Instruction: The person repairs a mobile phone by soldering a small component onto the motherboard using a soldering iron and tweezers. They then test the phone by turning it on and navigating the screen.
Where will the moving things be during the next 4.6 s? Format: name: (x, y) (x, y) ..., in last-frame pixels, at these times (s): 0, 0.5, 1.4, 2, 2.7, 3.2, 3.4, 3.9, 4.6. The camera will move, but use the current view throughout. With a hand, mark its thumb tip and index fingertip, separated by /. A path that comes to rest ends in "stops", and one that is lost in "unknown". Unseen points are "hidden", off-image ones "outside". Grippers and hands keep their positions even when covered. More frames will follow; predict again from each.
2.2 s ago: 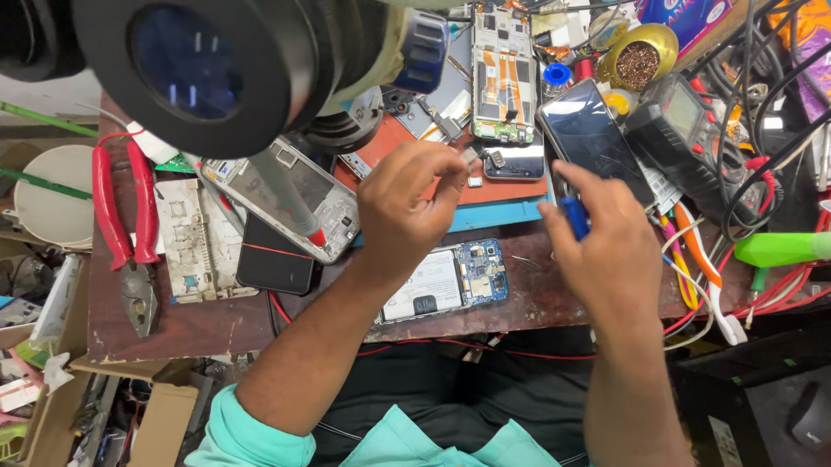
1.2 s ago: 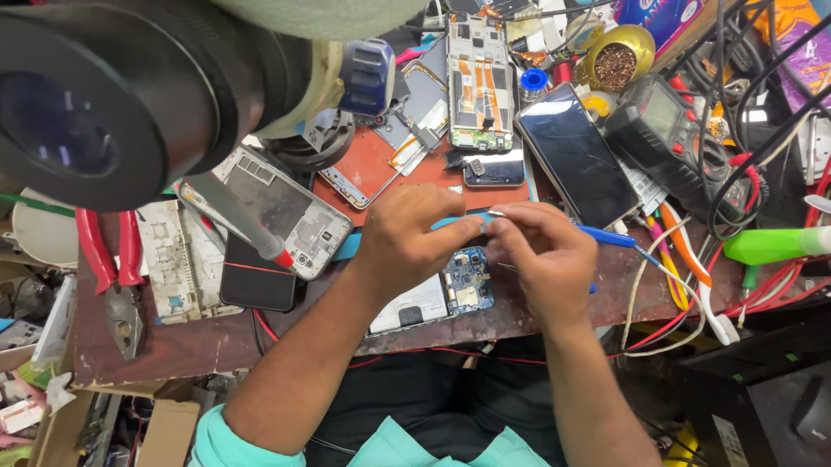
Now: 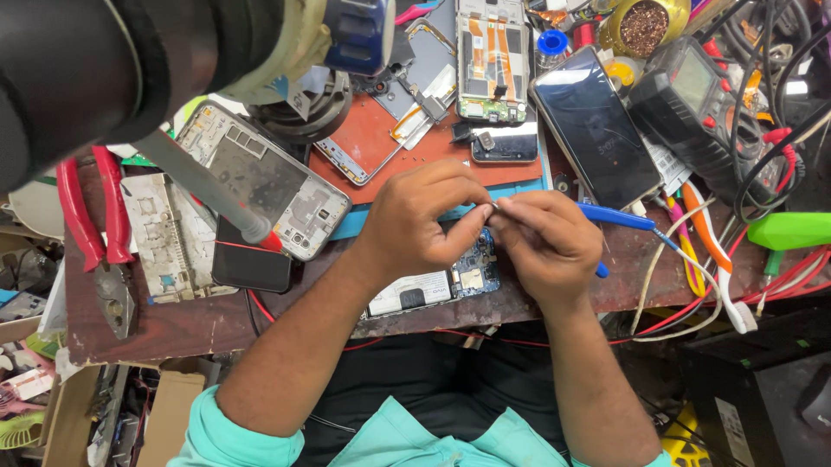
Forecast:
small thin grey metal plate: (495, 206) hidden hidden (476, 248) (496, 256) (491, 265) stops
left hand: (479, 211)/(480, 202) (483, 224)/(478, 217) (457, 239)/(452, 237) (477, 265)/(471, 235) (484, 257)/(484, 244) (445, 248)/(454, 229) (444, 248)/(455, 229) (441, 254)/(456, 233) (470, 289)/(474, 275)
right hand: (499, 214)/(509, 198) (665, 230)/(706, 212) (559, 220)/(574, 210) (490, 254)/(480, 229) (501, 265)/(498, 238) (495, 276)/(491, 250) (497, 277)/(492, 251) (503, 287)/(494, 246) (514, 285)/(499, 240)

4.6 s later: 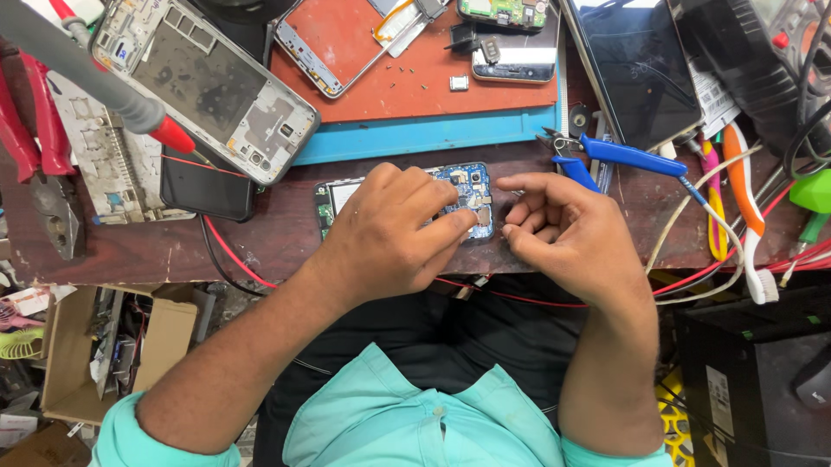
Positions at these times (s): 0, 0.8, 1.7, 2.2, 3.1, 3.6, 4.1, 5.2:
small thin grey metal plate: (483, 217) (483, 217) (485, 219) (482, 218) (479, 194) (448, 136) (447, 134) (452, 158)
small silver rectangular component: (458, 83) (458, 83) (458, 83) (458, 83) (458, 83) (468, 112) (477, 135) (442, 161)
left hand: (462, 236)/(467, 220) (457, 238)/(462, 223) (460, 241)/(464, 221) (464, 236)/(467, 218) (473, 210)/(465, 192) (442, 150)/(444, 147) (444, 152)/(440, 153) (443, 174)/(439, 171)
right hand: (512, 236)/(500, 185) (511, 232)/(502, 185) (496, 235)/(494, 203) (490, 235)/(487, 203) (498, 196)/(486, 174) (478, 81)/(484, 69) (499, 140)/(500, 118) (470, 164)/(475, 133)

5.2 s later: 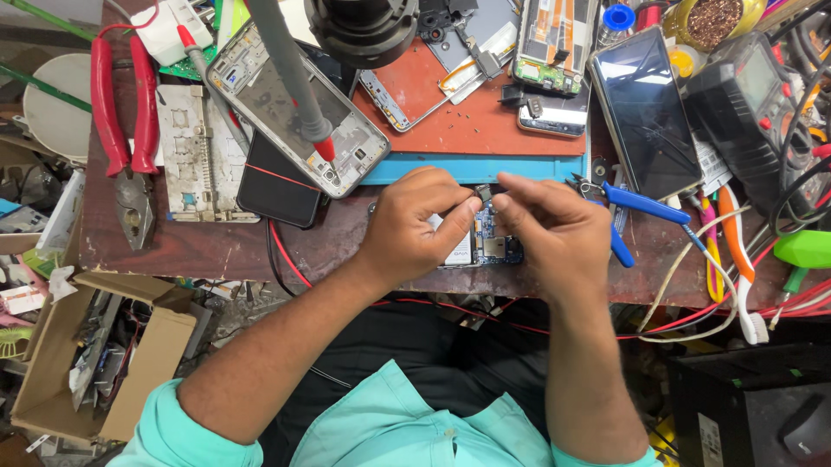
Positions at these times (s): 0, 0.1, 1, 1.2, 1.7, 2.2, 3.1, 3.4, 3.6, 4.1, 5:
small thin grey metal plate: (483, 193) (482, 195) (473, 198) (473, 199) (475, 203) (473, 208) (473, 209) (473, 210) (474, 211) (476, 214) (441, 163)
small silver rectangular component: (486, 193) (485, 195) (476, 199) (475, 200) (479, 204) (478, 209) (478, 210) (478, 210) (479, 210) (480, 213) (446, 163)
left hand: (474, 207)/(469, 204) (473, 208)/(466, 208) (465, 204)/(455, 209) (462, 203)/(455, 208) (464, 209)/(457, 214) (462, 212)/(455, 219) (463, 218)/(452, 225) (463, 216)/(451, 224) (462, 219)/(450, 224) (463, 219)/(454, 227) (430, 175)/(438, 184)
right hand: (496, 201)/(502, 174) (506, 201)/(512, 166) (481, 211)/(480, 182) (479, 210)/(484, 186) (482, 214)/(486, 189) (480, 223)/(486, 195) (474, 221)/(484, 199) (476, 220)/(485, 200) (475, 222)/(486, 197) (482, 227)/(495, 199) (696, 223)/(700, 153)

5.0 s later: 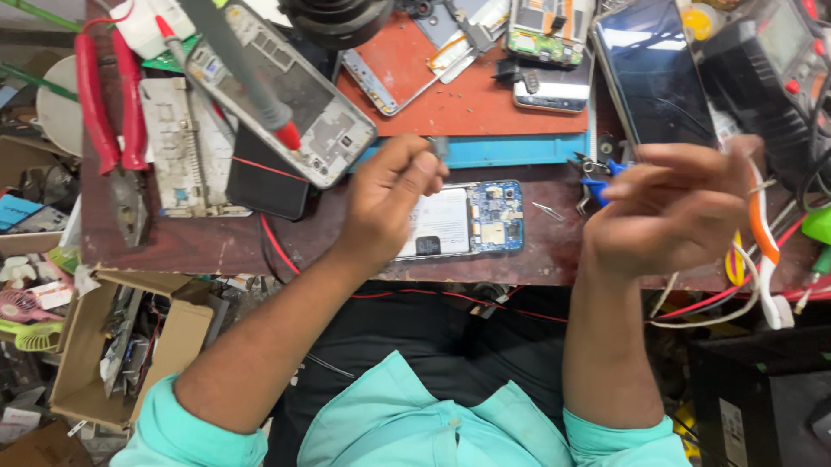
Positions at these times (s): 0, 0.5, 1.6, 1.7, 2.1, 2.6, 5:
small thin grey metal plate: (439, 147) (426, 140) (437, 156) (437, 157) (437, 158) (448, 170) (485, 196)
small silver rectangular component: (440, 147) (427, 139) (437, 156) (438, 156) (438, 157) (449, 171) (488, 196)
left hand: (427, 159)/(437, 169) (413, 154)/(425, 168) (425, 169)/(433, 182) (426, 168)/(434, 182) (425, 170)/(433, 183) (434, 179)/(435, 193) (475, 204)/(461, 205)
right hand: (712, 200)/(718, 124) (782, 225)/outside (769, 256)/(803, 189) (768, 255)/(797, 184) (766, 255)/(795, 184) (765, 255)/(791, 183) (810, 413)/outside

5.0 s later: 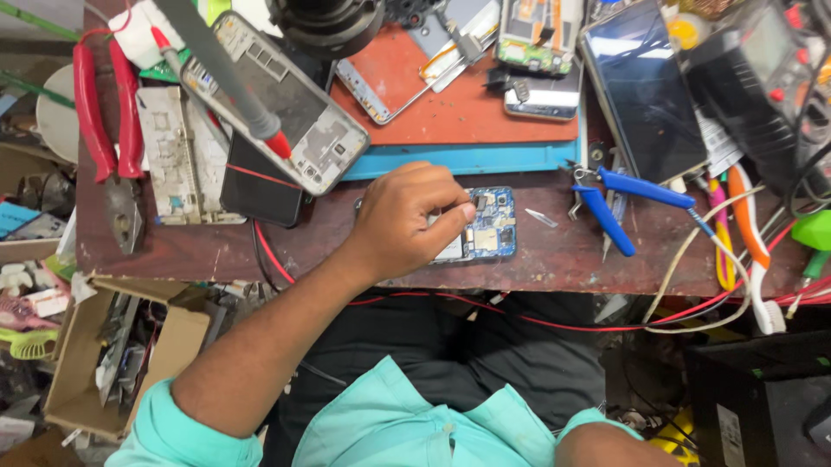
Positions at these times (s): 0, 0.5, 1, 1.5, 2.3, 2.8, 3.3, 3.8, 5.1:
small thin grey metal plate: (479, 202) (480, 201) (493, 211) (491, 207) (494, 211) (489, 214) hidden hidden hidden
small silver rectangular component: (482, 202) (483, 202) (497, 212) (499, 209) (502, 210) (493, 213) (490, 222) hidden (482, 132)
left hand: (468, 211)/(455, 212) (469, 211)/(457, 211) (478, 222)/(466, 222) (473, 201)/(469, 206) (486, 221)/(482, 202) (484, 225)/(471, 213) (480, 226)/(466, 219) (477, 204)/(465, 201) (458, 205)/(454, 195)
right hand: (800, 419)/outside (495, 222)/(513, 184) (490, 223)/(501, 194) (493, 221)/(504, 194) (497, 218)/(506, 194) (486, 222)/(497, 194) (507, 227)/(512, 215) (496, 137)/(495, 127) (472, 203)/(493, 206)

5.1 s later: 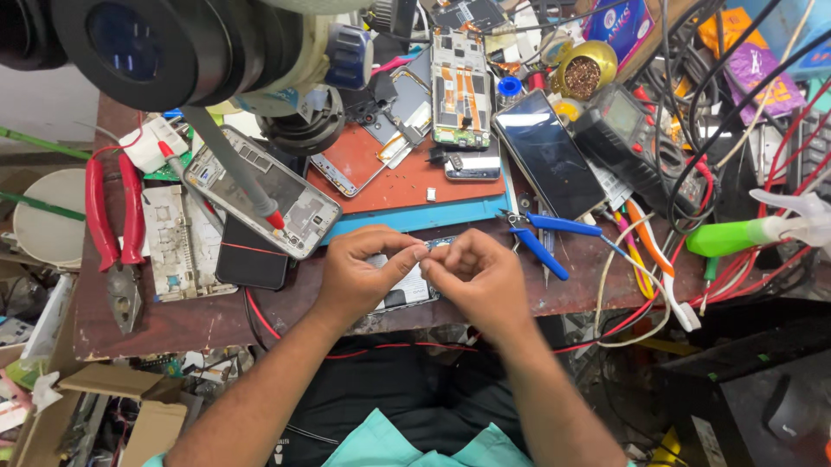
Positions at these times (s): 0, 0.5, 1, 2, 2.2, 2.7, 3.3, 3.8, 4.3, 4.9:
grey corded soldering iron: hidden hidden hidden (472, 245) (468, 245) (487, 244) (526, 231) (548, 250) (537, 252) (514, 274)
left hand: (423, 256)/(418, 249) (415, 267)/(412, 260) (419, 270)/(414, 262) (401, 237)/(365, 234) (405, 236)/(369, 235) (407, 236)/(372, 235) (410, 243)/(388, 227) (457, 292)/(440, 279) (441, 293)/(433, 297) (441, 288)/(431, 282)

